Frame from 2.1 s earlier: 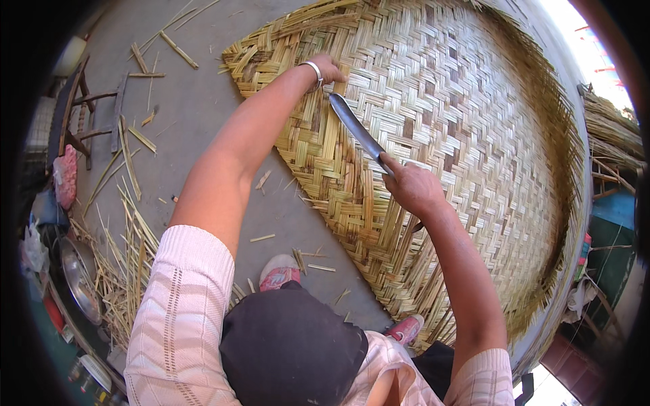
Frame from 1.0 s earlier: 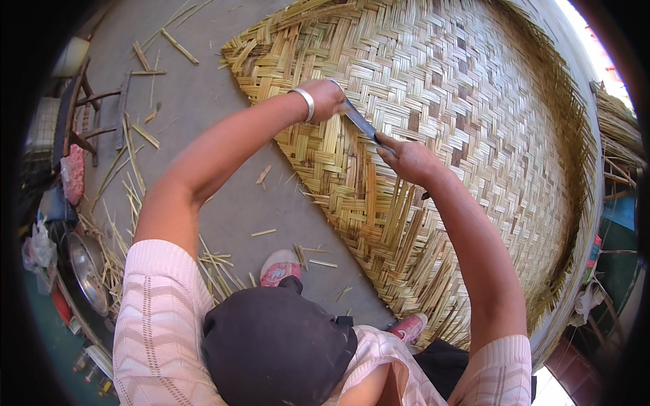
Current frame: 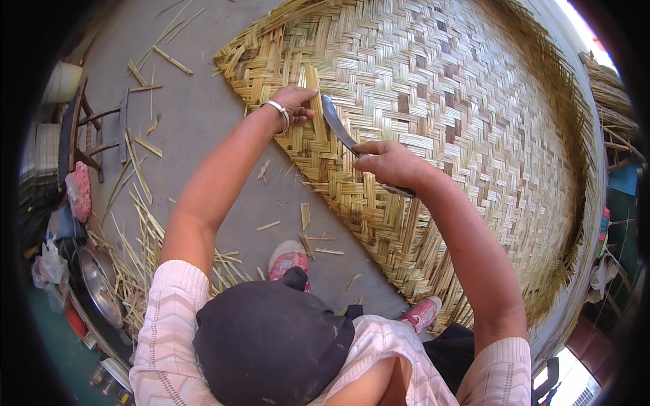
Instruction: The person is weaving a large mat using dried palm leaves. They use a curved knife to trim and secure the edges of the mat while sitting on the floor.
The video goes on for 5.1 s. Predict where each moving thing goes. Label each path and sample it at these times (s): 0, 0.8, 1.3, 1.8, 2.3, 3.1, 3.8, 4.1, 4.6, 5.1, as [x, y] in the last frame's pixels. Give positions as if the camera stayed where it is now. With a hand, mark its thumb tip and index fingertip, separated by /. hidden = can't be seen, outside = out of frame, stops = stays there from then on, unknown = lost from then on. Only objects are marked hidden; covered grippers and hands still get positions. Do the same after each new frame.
curved metal knife with hooked handle: [347, 140] [354, 142] [344, 135] [340, 134] [344, 134] [365, 144] [416, 227] [403, 232] [399, 221] [392, 209]
left hand: [319, 88]/[314, 97] [323, 91]/[316, 99] [326, 95]/[318, 101] [330, 100]/[323, 104] [333, 110]/[312, 107] [296, 106]/[300, 119] [396, 190]/[391, 190] [383, 181]/[376, 189] [379, 178]/[372, 184] [387, 175]/[379, 182]
right hand: [355, 167]/[357, 154] [357, 163]/[361, 154] [346, 164]/[352, 153] [337, 163]/[343, 153] [349, 167]/[352, 156] [370, 187]/[376, 156] [428, 279]/[429, 244] [415, 271]/[412, 247] [405, 252]/[405, 225] [393, 233]/[396, 207]

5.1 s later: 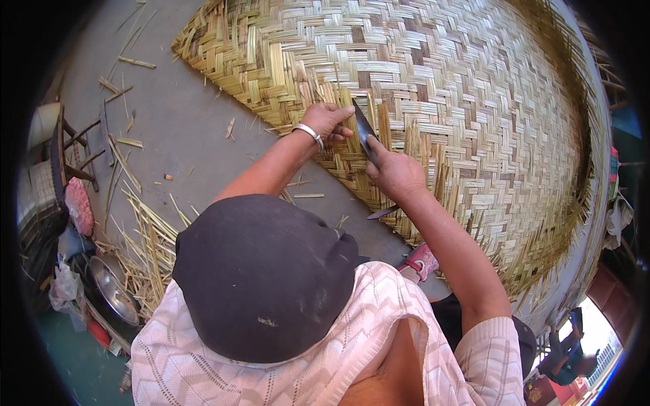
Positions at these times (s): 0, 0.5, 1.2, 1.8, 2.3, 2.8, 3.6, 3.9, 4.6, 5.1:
curved metal knife with hooked handle: [368, 142] [368, 141] [367, 141] [367, 139] [370, 136] [418, 177] [385, 178] [388, 172] [389, 159] [380, 155]
left hand: [354, 108]/[349, 117] [357, 110]/[354, 120] [357, 113]/[352, 122] [352, 129]/[345, 103] [346, 157]/[356, 125] [348, 154]/[354, 127] [366, 130]/[364, 135] [364, 128]/[361, 135] [353, 115]/[355, 126] [359, 114]/[352, 123]
right hand: [373, 167]/[373, 140] [374, 167]/[372, 140] [372, 168]/[372, 138] [373, 167]/[371, 139] [379, 163]/[374, 135] [454, 230]/[444, 196] [421, 230]/[404, 197] [414, 216]/[402, 187] [401, 193]/[399, 169] [391, 193]/[390, 164]

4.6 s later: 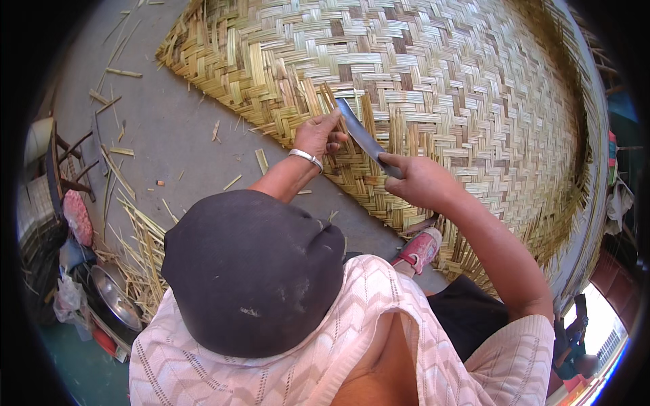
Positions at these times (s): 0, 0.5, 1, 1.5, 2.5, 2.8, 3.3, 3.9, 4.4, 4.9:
curved metal knife with hooked handle: [374, 151] [366, 148] [373, 149] [423, 157] [388, 165] [380, 160] [374, 151] [375, 149] [400, 165] [390, 160]
left hand: [336, 108]/[339, 119] [344, 107]/[337, 117] [351, 130]/[326, 130] [367, 122]/[364, 120] [350, 121]/[352, 127] [357, 117]/[352, 126] [360, 137]/[356, 143] [358, 137]/[341, 141] [362, 127]/[343, 136] [354, 127]/[343, 132]
right hand: [388, 185]/[386, 160] [380, 185]/[377, 156] [388, 190]/[384, 158] [440, 210]/[436, 175] [406, 202]/[401, 177] [390, 198]/[389, 169] [382, 185]/[380, 154] [387, 183]/[383, 153] [426, 210]/[417, 178] [412, 201]/[404, 169]

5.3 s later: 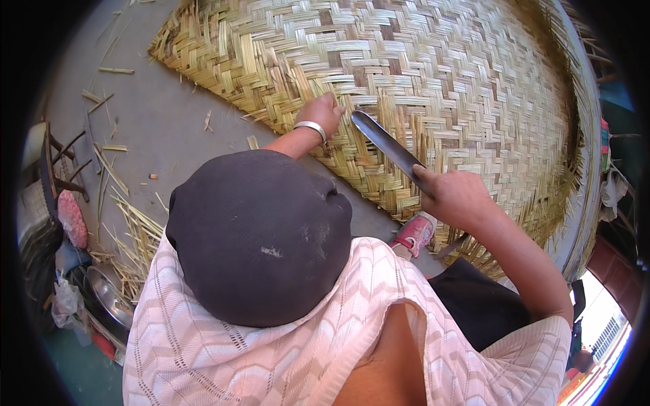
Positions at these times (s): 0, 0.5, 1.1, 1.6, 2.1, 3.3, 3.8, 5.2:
curved metal knife with hooked handle: [400, 156] [325, 105] [281, 83] [338, 149] [360, 164] [503, 297] [490, 233] [471, 231]
left hand: [344, 108]/[332, 112] [318, 156]/[311, 161] [332, 207]/[325, 201] [300, 181]/[293, 175] [311, 135]/[297, 101] [316, 90]/[335, 75] [424, 213]/[453, 212] [417, 207]/[438, 199]
right hand: [430, 194]/[417, 163] [344, 131]/[334, 101] [329, 145]/[305, 111] [368, 193]/[356, 162] [380, 206]/[370, 177] [480, 302]/[492, 302] [467, 251]/[481, 245] [454, 254]/[470, 242]

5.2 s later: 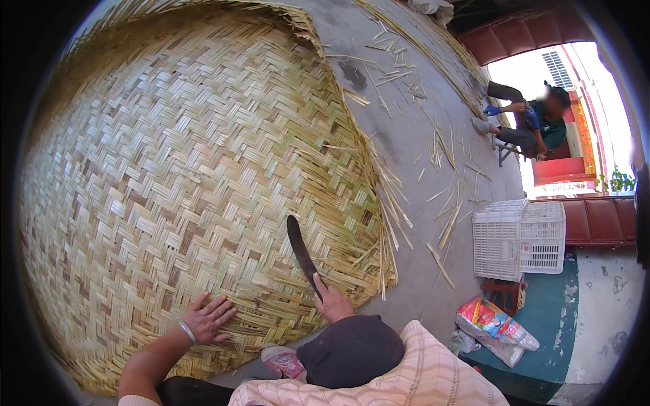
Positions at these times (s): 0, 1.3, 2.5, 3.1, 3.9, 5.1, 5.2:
curved metal knife with hooked handle: [306, 264] [325, 289] [541, 228] [556, 315] outside [255, 391] [254, 388]
left hand: [228, 337]/[233, 311] [225, 327]/[234, 304] [223, 333]/[226, 306] [228, 334]/[224, 303] [192, 330]/[167, 294] [145, 352]/[146, 347] [145, 352]/[146, 347]
right hand: [316, 300]/[315, 274] [343, 330]/[352, 289] [490, 276]/[506, 223] unknown

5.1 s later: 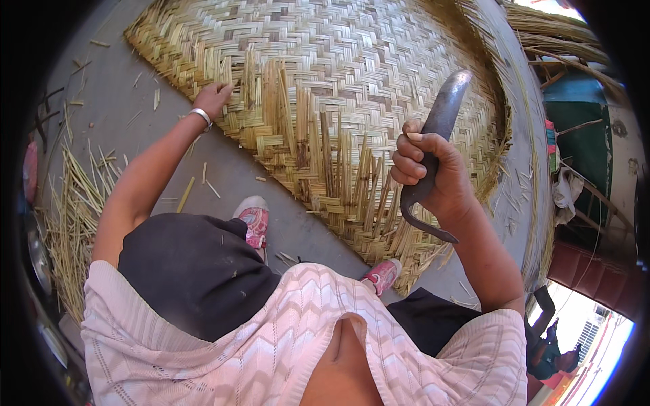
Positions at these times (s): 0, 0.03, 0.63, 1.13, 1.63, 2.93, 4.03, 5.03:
curved metal knife with hooked handle: [435, 134] [431, 135] [316, 127] [290, 132] [270, 121] [251, 97] [252, 97] [278, 111]
left hand: [236, 82]/[232, 87] [235, 83]/[231, 87] [248, 72]/[247, 68] [255, 72]/[250, 75] [247, 81]/[243, 87] [239, 76]/[226, 82] [241, 77]/[226, 81] [254, 80]/[246, 86]
right hand: [422, 135]/[419, 135] [415, 135]/[413, 138] [329, 174]/[331, 138] [307, 173]/[303, 142] [284, 154]/[279, 128] [252, 119]/[257, 106] [259, 123]/[260, 109] [290, 139]/[285, 118]

